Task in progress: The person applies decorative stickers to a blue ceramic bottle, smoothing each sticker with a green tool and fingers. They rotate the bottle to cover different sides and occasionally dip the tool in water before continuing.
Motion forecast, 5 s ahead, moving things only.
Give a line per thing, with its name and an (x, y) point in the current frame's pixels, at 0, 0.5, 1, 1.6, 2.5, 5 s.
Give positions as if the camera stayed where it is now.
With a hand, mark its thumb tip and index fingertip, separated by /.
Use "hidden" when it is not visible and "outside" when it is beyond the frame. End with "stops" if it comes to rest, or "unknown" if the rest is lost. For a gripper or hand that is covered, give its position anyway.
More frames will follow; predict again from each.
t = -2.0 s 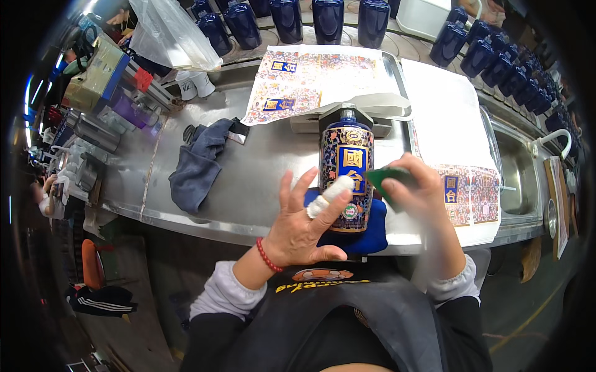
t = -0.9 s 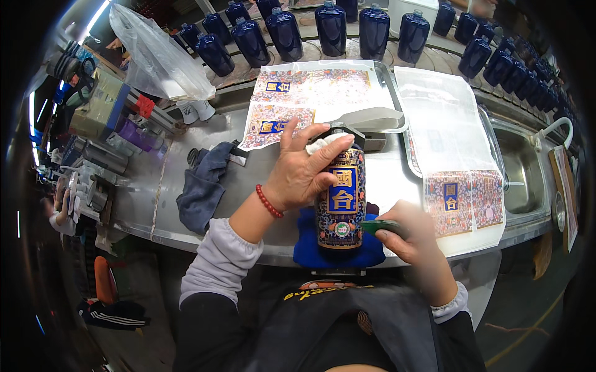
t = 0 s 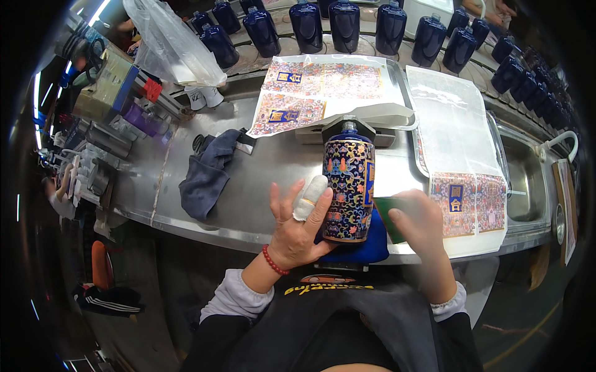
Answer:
green scraper: (389, 217) (366, 232) (392, 188) (391, 201) (372, 204) hidden
left hand: (345, 238)/(336, 192) (345, 240)/(318, 182) (356, 255)/(335, 176) (358, 251)/(341, 177) (362, 261)/(342, 189) (335, 115)/(354, 134)
right hand: (391, 211)/(394, 201) (376, 237)/(369, 229) (391, 200)/(390, 177) (378, 207)/(362, 192) (372, 212)/(375, 192) (362, 239)/(368, 203)

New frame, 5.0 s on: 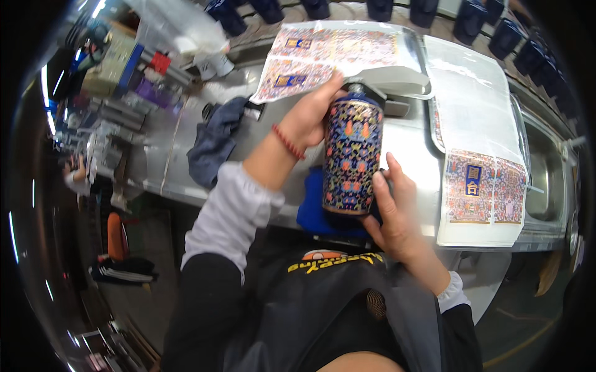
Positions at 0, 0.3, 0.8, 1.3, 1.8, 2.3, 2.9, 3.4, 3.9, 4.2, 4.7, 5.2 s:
blue ceramic bottle with full floral decoration: (353, 153) (339, 188) (184, 322) (200, 278) (208, 270) (207, 274) (207, 274) (207, 274) (207, 274) (207, 274) hidden hidden
blue ceramic bottle: hidden hidden hidden hidden hidden hidden outside (434, 10) (445, 125) (378, 163) (380, 159) (354, 156)
left hand: (341, 78)/(364, 100) (312, 84)/(335, 88) (140, 299)/(142, 291) (205, 272)/(201, 275) (211, 267)/(209, 272) (218, 255)/(210, 262) (245, 235)/(246, 231) (295, 193)/(295, 182) (418, 153)/(384, 55) (372, 110)/(387, 98) (374, 115)/(368, 112) (345, 111)/(359, 114)
right hand: (368, 214)/(372, 173) (381, 220)/(413, 186) (263, 249)/(224, 234) (252, 186)/(235, 178) (255, 194)/(239, 177) (276, 196)/(256, 180) outside outside (497, 25)/(478, 30) (425, 85)/(408, 69) (406, 121)/(399, 103) (380, 131)/(384, 103)

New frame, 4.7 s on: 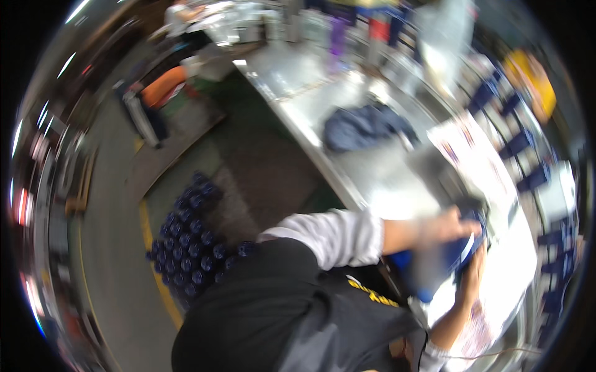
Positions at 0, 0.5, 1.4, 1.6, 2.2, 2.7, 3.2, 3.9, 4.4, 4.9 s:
blue ceramic bottle: (452, 256) (456, 242) stops
small steel bowl: hidden hidden hidden hidden hidden outside outside outside (516, 352) (526, 324)
left hand: (475, 230)/(465, 223) (472, 214)/(470, 221) (470, 306)/(474, 298) (477, 290)/(471, 285) (470, 279)/(464, 274) (447, 287)/(458, 274) (438, 285)/(447, 272) (434, 286)/(443, 275) (432, 285)/(442, 278) (425, 285)/(437, 279)
right hand: (478, 249)/(480, 235) (472, 242)/(481, 228) (463, 323)/(472, 305) (472, 322)/(482, 305) (493, 366)/(496, 360) outside outside outside (499, 366)/(504, 367) (515, 339)/(520, 337)

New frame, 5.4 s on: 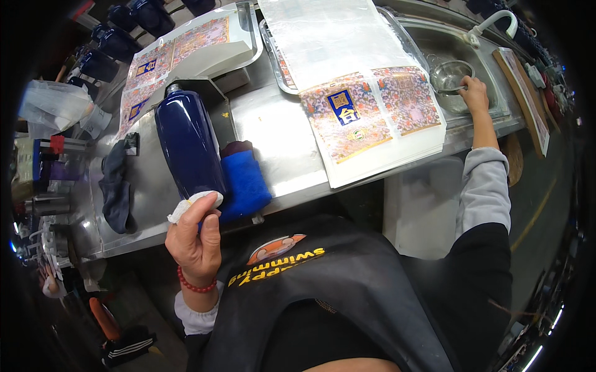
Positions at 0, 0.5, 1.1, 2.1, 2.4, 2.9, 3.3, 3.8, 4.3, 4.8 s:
blue ceramic bottle: (190, 144) (190, 144) (190, 144) (190, 144) (190, 144) (190, 144) (190, 144) (191, 146) (175, 143) (187, 140)
small steel bowl: (453, 82) (446, 37) (447, 39) (504, 127) stops
floral sticker with blue and gold label: (347, 116) (347, 116) (347, 116) (347, 116) (343, 114) (345, 115) (334, 65) (345, 55) (342, 41) (334, 30)
left hand: (213, 212)/(212, 195) (294, 140)/(296, 123) (302, 94)/(298, 97) (299, 95)/(289, 101) (305, 98)/(297, 100) (319, 96)/(310, 99) (300, 123)/(288, 110) (223, 200)/(174, 155) (186, 190)/(148, 141) (214, 195)/(208, 165)
right hand: (463, 89)/(465, 84) (463, 58)/(467, 54) (458, 63)/(464, 59) (481, 105)/(481, 90) (341, 73)/(320, 60) (339, 77)/(340, 74) (334, 38)/(339, 37) (354, 34)/(357, 32) (350, 18)/(356, 18) outside

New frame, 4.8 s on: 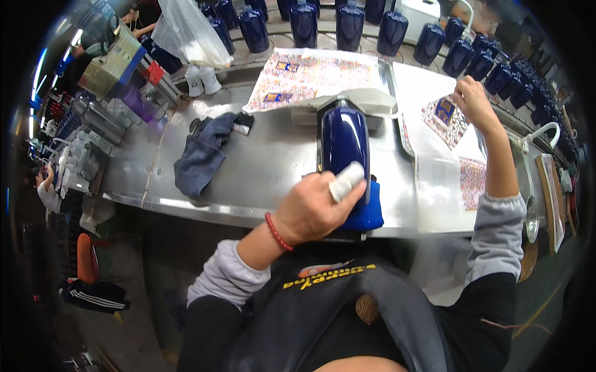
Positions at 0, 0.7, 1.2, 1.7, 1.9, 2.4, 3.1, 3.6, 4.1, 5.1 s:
floral sticker with blue and gold label: (445, 118) (410, 141) (403, 167) (358, 173) (347, 170) (346, 162) (343, 165) (343, 165) (338, 160) (343, 166)
left hand: (340, 203)/(362, 177) (364, 166)/(372, 109) (408, 172)/(397, 155) (330, 134)/(323, 138) (319, 127)/(312, 127) (319, 120)/(310, 111) (336, 187)/(325, 137) (340, 176)/(321, 124) (336, 223)/(308, 149) (340, 182)/(322, 124)
right hand: (454, 95)/(457, 93) (440, 116)/(451, 114) (438, 152)/(461, 145) (376, 136)/(392, 133) (362, 132)/(372, 130) (372, 128)/(371, 114) (360, 182)/(364, 138) (363, 165)/(366, 131) (367, 179)/(365, 140) (359, 177)/(367, 130)

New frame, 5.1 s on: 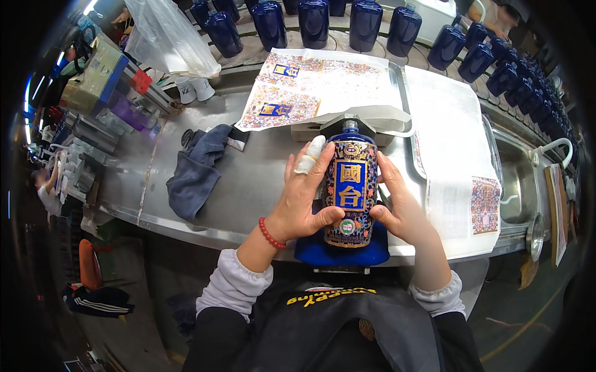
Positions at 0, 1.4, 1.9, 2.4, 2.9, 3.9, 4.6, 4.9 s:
green scraper: (383, 197) (383, 201) (383, 204) (384, 204) (384, 205) (358, 118) (387, 185) (390, 186)
right hand: (367, 211)/(378, 153) (366, 222)/(372, 156) (364, 237)/(372, 157) (366, 242)/(373, 154) (366, 243)/(374, 154) (359, 118)/(361, 110) (385, 168)/(385, 171) (388, 171)/(392, 167)

